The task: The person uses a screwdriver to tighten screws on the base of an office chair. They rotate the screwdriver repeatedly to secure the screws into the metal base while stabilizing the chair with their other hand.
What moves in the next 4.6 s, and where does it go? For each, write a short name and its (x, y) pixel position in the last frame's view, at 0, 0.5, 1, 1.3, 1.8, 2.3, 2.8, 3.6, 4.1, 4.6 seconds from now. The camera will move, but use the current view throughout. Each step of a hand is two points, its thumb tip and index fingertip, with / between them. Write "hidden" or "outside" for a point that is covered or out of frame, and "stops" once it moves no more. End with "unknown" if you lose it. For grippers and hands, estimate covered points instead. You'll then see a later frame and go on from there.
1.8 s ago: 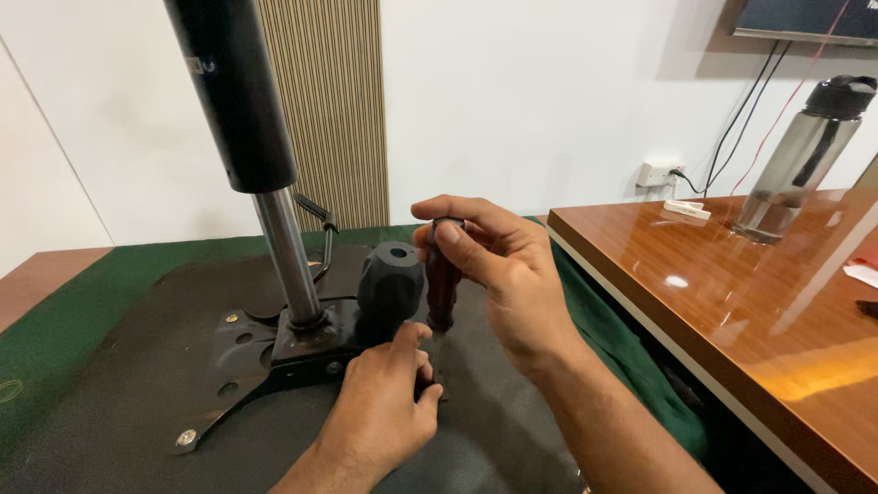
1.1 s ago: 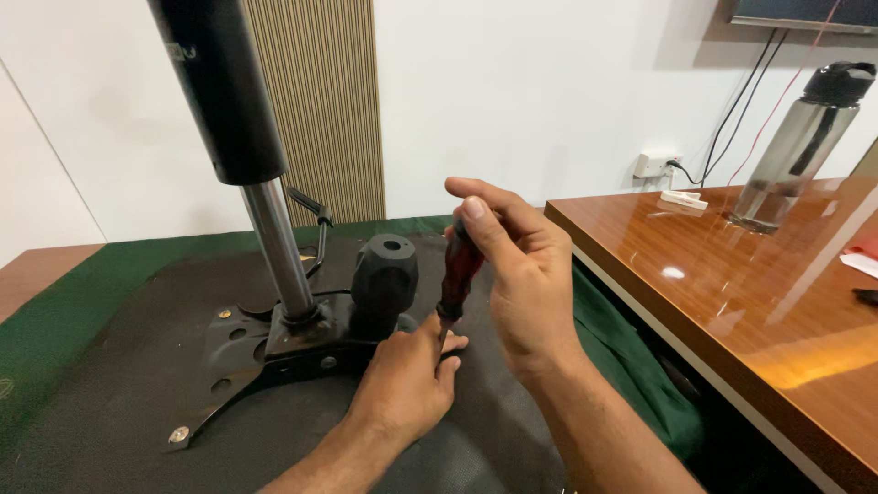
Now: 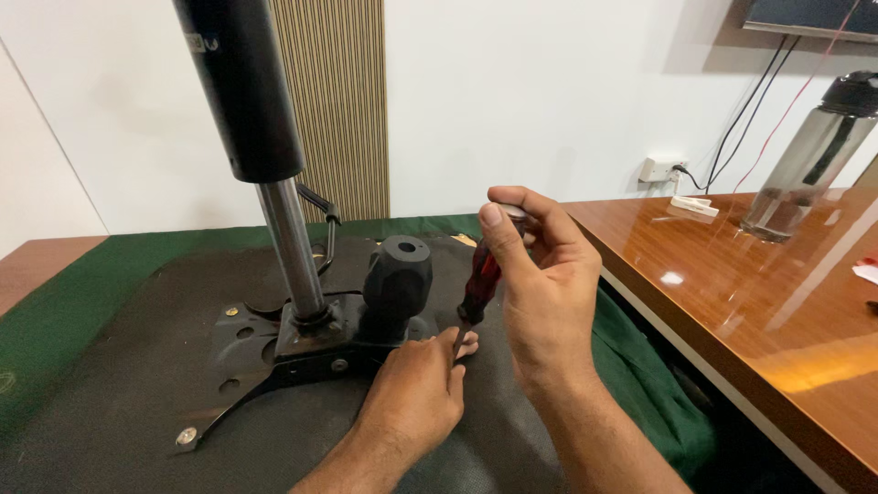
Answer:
left hand: (461, 369)/(467, 345) (466, 370)/(462, 346) (465, 366)/(472, 340) (464, 366)/(471, 341) (462, 363)/(471, 338) (475, 352)/(471, 349) (462, 376)/(456, 347) stops
right hand: (490, 215)/(489, 197) (490, 209)/(478, 201) (505, 201)/(472, 203) (498, 200)/(468, 206) (475, 214)/(472, 204) (488, 214)/(470, 209) (510, 208)/(479, 204) (490, 215)/(476, 204) (500, 218)/(486, 204) (535, 215)/(495, 215)

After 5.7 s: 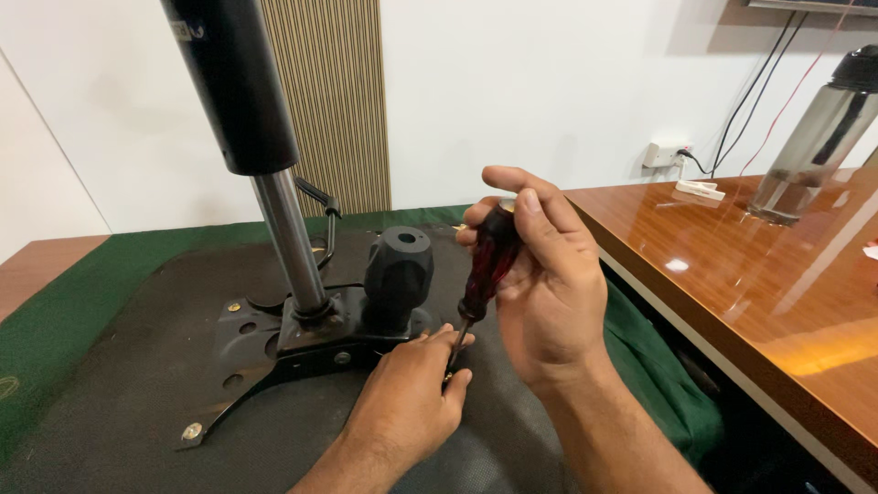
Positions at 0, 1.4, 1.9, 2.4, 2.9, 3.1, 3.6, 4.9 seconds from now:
right hand: (533, 199)/(493, 181) (548, 189)/(492, 189) (547, 187)/(492, 189) (521, 190)/(497, 176) (508, 193)/(493, 185) (519, 193)/(484, 181) (489, 201)/(471, 179) (534, 198)/(494, 184)

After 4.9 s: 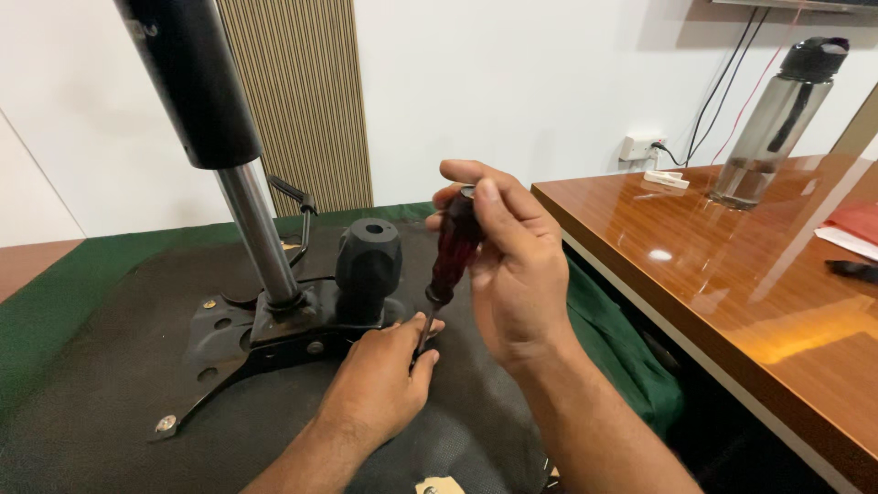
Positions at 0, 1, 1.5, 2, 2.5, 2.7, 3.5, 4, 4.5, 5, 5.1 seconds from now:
right hand: (490, 185)/(453, 173) (465, 181)/(444, 174) (449, 185)/(429, 182) (465, 175)/(437, 171) (479, 179)/(438, 182) (456, 182)/(442, 179) (459, 177)/(441, 171) (440, 179)/(426, 177) (470, 174)/(445, 179) (481, 172)/(444, 172) (484, 171)/(444, 175)

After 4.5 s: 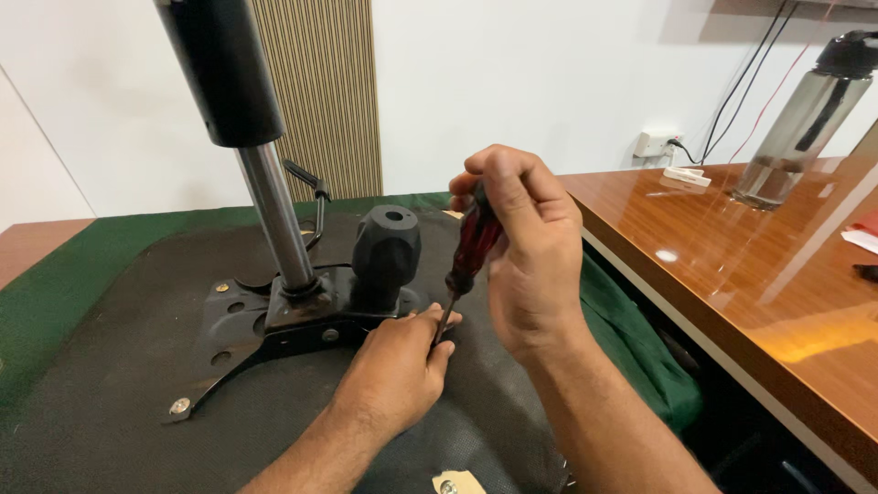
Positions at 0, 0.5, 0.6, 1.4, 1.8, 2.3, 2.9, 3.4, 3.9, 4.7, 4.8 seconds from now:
left hand: (452, 341)/(456, 314) (448, 348)/(450, 321) (449, 347)/(451, 319) (453, 347)/(451, 317) (451, 347)/(451, 320) (454, 347)/(456, 320) (452, 344)/(442, 332) (455, 340)/(446, 336) (456, 343)/(443, 343) (459, 338)/(450, 328) (456, 341)/(444, 332)
right hand: (502, 161)/(474, 165) (514, 159)/(474, 159) (518, 158)/(475, 161) (481, 167)/(471, 161) (518, 156)/(477, 154) (513, 158)/(474, 157) (517, 149)/(477, 160) (503, 154)/(477, 166) (507, 150)/(478, 169) (498, 156)/(466, 147) (514, 145)/(462, 148)

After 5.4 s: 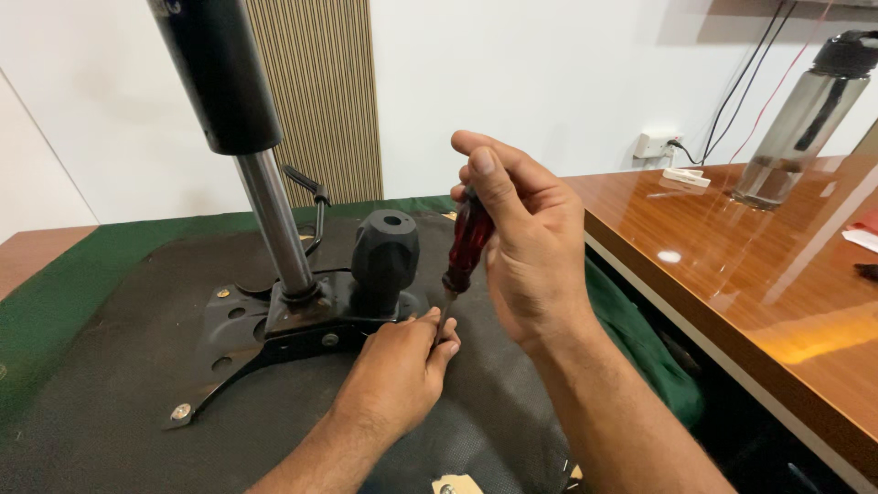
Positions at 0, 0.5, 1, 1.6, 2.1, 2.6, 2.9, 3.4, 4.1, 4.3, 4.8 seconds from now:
left hand: (456, 341)/(442, 324) (454, 341)/(437, 321) (454, 341)/(437, 323) (468, 340)/(440, 316) (465, 353)/(436, 350) (456, 345)/(444, 330) (455, 350)/(450, 330) (458, 346)/(446, 284) (454, 338)/(462, 320) stops
right hand: (483, 158)/(458, 144) (474, 164)/(456, 158) (484, 159)/(466, 169) (504, 155)/(463, 176) (488, 166)/(461, 171) (494, 161)/(466, 166) (508, 155)/(479, 170) (540, 149)/(487, 162) (512, 153)/(486, 160) (495, 158)/(479, 154) (481, 171)/(473, 160)

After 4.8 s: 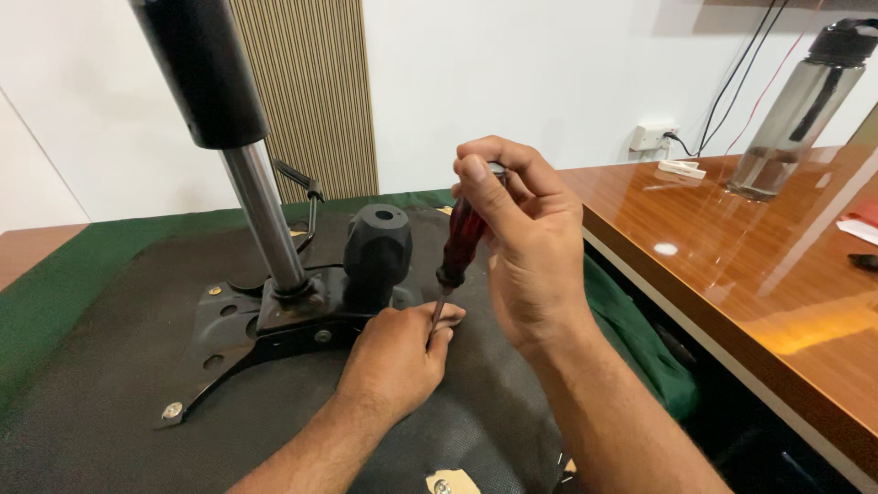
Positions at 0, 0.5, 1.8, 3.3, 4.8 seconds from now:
red-handled screwdriver: (458, 251) (457, 251) (439, 259) stops
right hand: (473, 164)/(465, 152) (497, 154)/(458, 154) (434, 180)/(419, 169) (430, 190)/(415, 176) (496, 155)/(437, 174)

